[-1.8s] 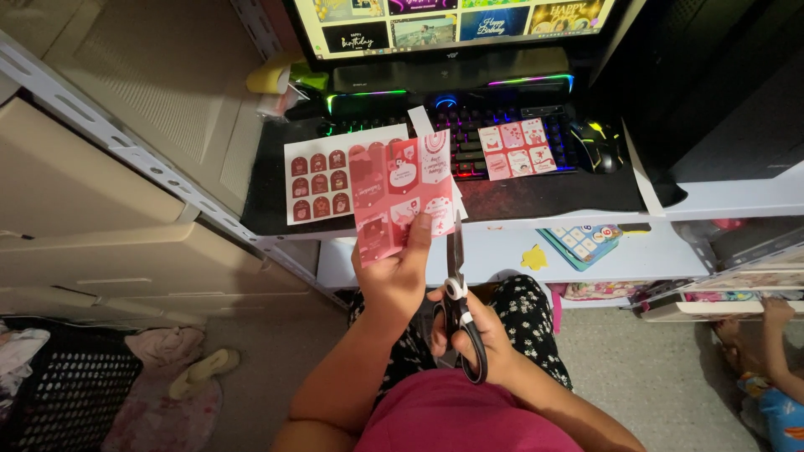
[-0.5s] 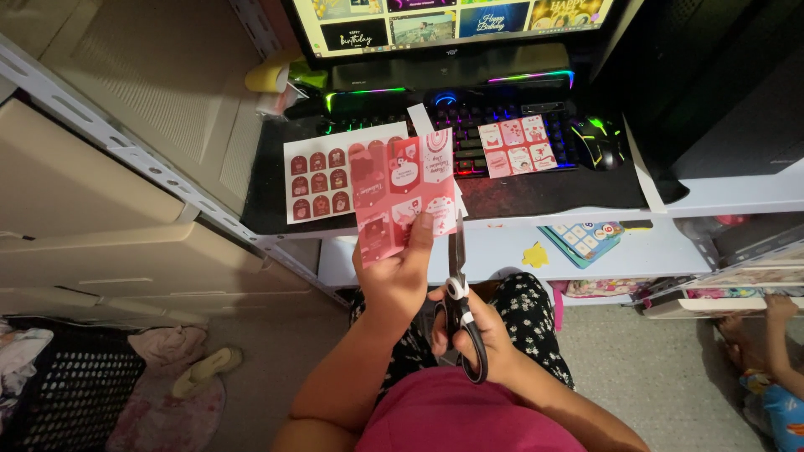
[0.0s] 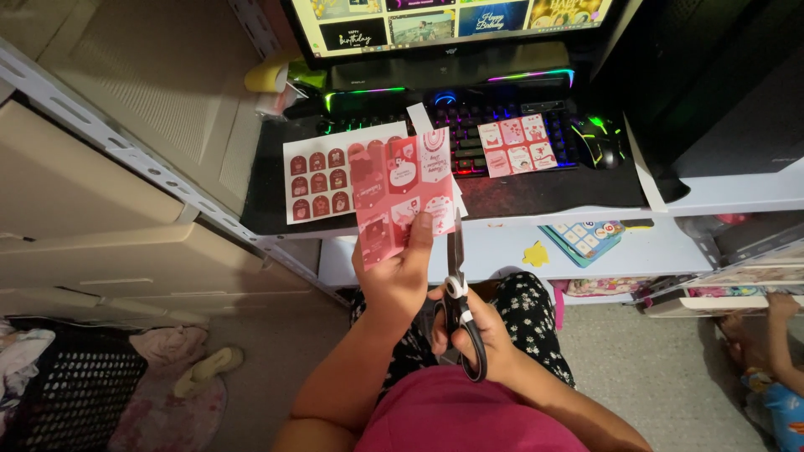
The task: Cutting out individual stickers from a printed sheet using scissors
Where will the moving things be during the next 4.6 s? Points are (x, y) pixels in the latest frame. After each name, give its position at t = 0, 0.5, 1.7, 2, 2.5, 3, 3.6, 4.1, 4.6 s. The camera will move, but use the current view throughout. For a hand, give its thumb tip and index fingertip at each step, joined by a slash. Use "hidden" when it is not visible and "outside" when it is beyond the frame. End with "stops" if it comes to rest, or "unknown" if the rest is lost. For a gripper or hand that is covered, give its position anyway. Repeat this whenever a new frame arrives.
left hand: (423, 220)/(422, 228) (422, 219)/(415, 214) (421, 220)/(417, 217) (423, 219)/(414, 208) (423, 219)/(416, 212) (425, 219)/(420, 215) (426, 223)/(420, 222) (426, 224)/(416, 211) (430, 226)/(426, 221)

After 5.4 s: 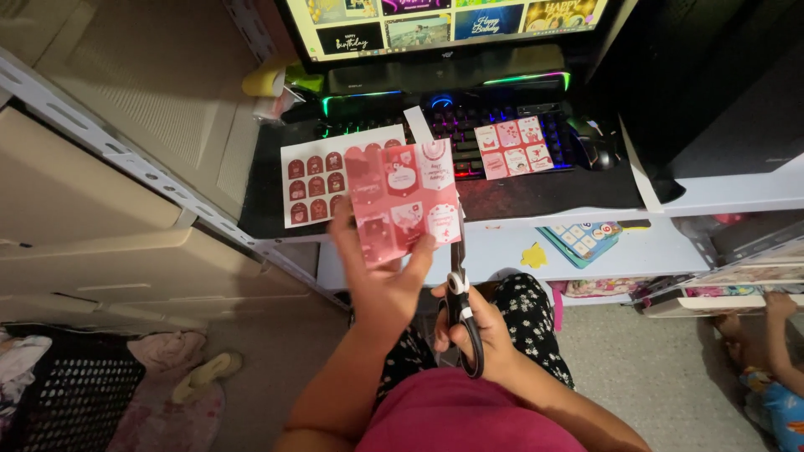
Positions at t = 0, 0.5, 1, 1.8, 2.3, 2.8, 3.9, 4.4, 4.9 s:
pink Valentine sticker sheet with six large tags: (406, 203) (392, 224) (403, 225) (402, 226) (406, 225) (404, 226) (408, 230) stops
left hand: (431, 240)/(362, 192) (405, 264)/(395, 232) (415, 267)/(408, 233) (414, 266)/(407, 234) (416, 264)/(410, 233) (415, 265)/(408, 232) (416, 269)/(413, 235) stops
right hand: (454, 333)/(434, 295) (460, 352)/(431, 306) (467, 349)/(439, 300) (460, 343)/(436, 298) (460, 341)/(439, 297) (460, 339)/(438, 298) (467, 336)/(441, 293) (466, 339)/(440, 290) (460, 334)/(439, 291)

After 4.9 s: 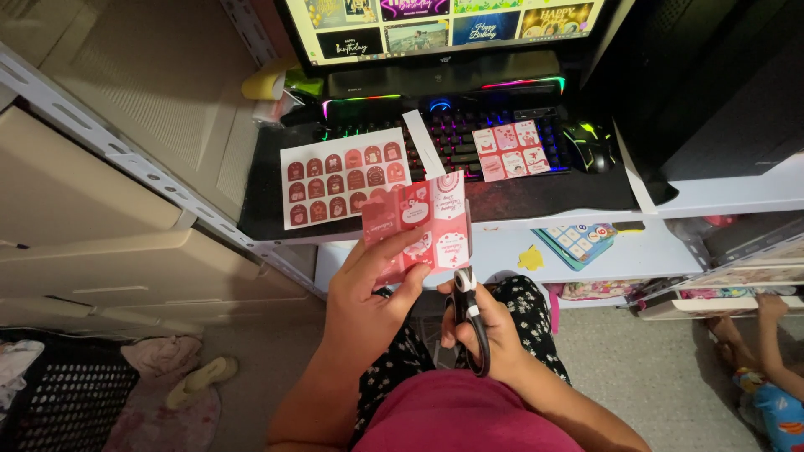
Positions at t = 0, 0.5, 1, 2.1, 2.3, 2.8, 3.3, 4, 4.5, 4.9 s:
pink Valentine sticker sheet with six large tags: (416, 230) (414, 230) (421, 239) (426, 245) (428, 245) (424, 246) (430, 249) stops
scissors with black and white handles: (465, 279) (466, 279) (472, 278) (478, 273) (479, 273) (478, 281) (483, 273) stops
left hand: (423, 267)/(419, 234) (423, 268)/(419, 233) (426, 276)/(424, 240) (431, 283)/(430, 247) (432, 282)/(429, 248) (426, 282)/(425, 246) (433, 285)/(433, 249) stops
right hand: (461, 331)/(440, 290) (465, 333)/(440, 289) (464, 328)/(442, 284) (467, 323)/(447, 268) (469, 324)/(449, 267) (476, 336)/(447, 279) (472, 324)/(450, 270) stops

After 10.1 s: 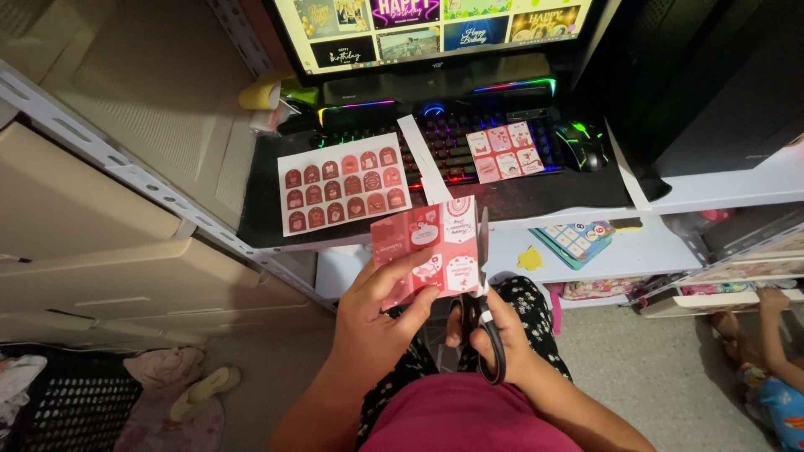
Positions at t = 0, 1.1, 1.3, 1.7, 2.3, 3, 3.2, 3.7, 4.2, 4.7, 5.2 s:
pink Valentine sticker sheet with six large tags: (426, 252) (402, 227) (399, 228) (415, 236) (385, 235) (394, 224) (397, 223) (396, 221) (395, 222) (397, 221) (407, 221)
scissors with black and white handles: (481, 288) (473, 305) (471, 306) (533, 230) (492, 267) (464, 308) stops
left hand: (432, 291)/(429, 254) (418, 269)/(406, 234) (417, 267)/(404, 230) (423, 276)/(359, 207) (431, 261)/(395, 231) (439, 252)/(420, 238) (439, 253)/(424, 236) (439, 251)/(423, 235) (439, 252)/(423, 236) (438, 248)/(422, 234) (443, 247)/(428, 236)
right hand: (478, 337)/(450, 281) (479, 358)/(450, 314) (477, 359)/(448, 314) (469, 276)/(483, 229) (461, 318)/(459, 269) (463, 360)/(439, 315) (461, 357)/(439, 312) (458, 355)/(437, 311) (457, 357)/(436, 312) (463, 356)/(433, 316) (464, 358)/(436, 314)

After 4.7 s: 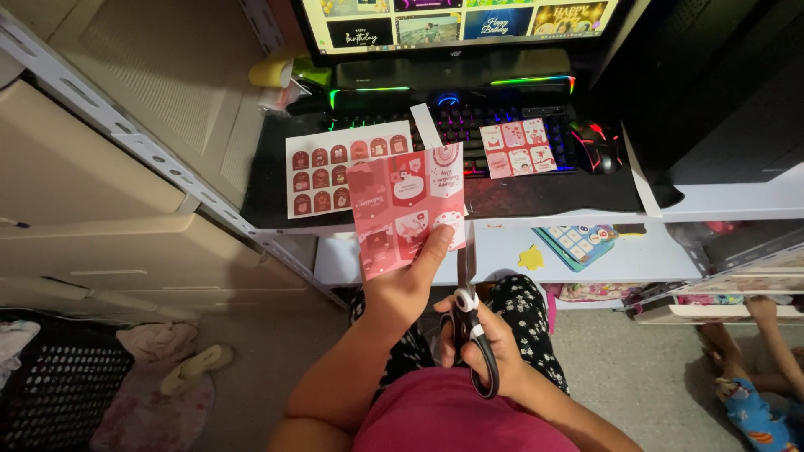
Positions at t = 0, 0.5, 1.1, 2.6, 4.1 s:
pink Valentine sticker sheet with six large tags: (408, 210) (419, 210) (425, 212) (439, 209) (518, 220)
scissors with black and white handles: (466, 299) (468, 300) (470, 304) (469, 306) (590, 256)
left hand: (449, 239)/(433, 224) (454, 239)/(440, 227) (458, 246)/(444, 232) (467, 240)/(460, 217) (471, 206)/(488, 158)
right hand: (467, 349)/(438, 307) (468, 351)/(440, 306) (468, 355)/(441, 307) (459, 352)/(440, 309) (505, 275)/(532, 248)

